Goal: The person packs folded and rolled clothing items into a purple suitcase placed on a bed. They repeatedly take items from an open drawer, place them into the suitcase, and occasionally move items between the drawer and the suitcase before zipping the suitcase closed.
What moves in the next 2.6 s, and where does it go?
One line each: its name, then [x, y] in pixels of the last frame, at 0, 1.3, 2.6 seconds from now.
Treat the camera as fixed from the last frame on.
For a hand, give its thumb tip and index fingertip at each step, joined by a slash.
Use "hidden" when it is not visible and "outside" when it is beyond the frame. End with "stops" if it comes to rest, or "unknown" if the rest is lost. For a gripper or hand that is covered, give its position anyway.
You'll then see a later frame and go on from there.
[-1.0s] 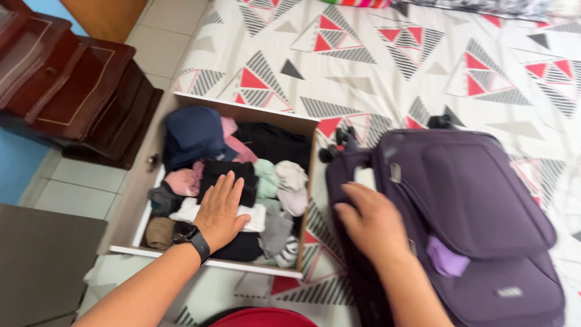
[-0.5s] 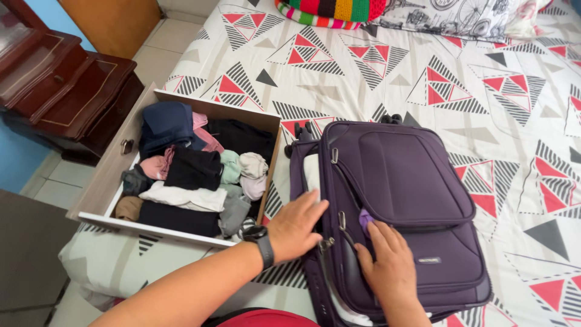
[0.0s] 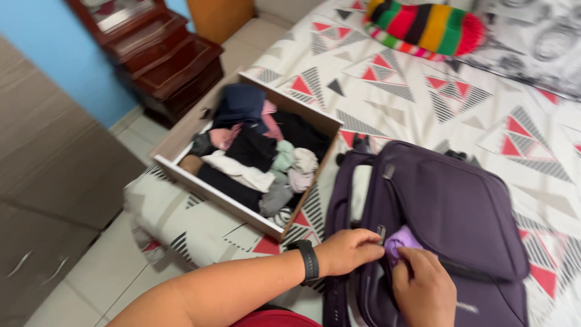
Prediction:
small lavender cloth: [401, 243] [284, 204] [286, 195]
left hand: [381, 250]/[383, 243] [279, 211]/[283, 207] [386, 254]/[392, 221]
right hand: [401, 259]/[400, 248] [284, 226]/[284, 201] [427, 255]/[444, 242]

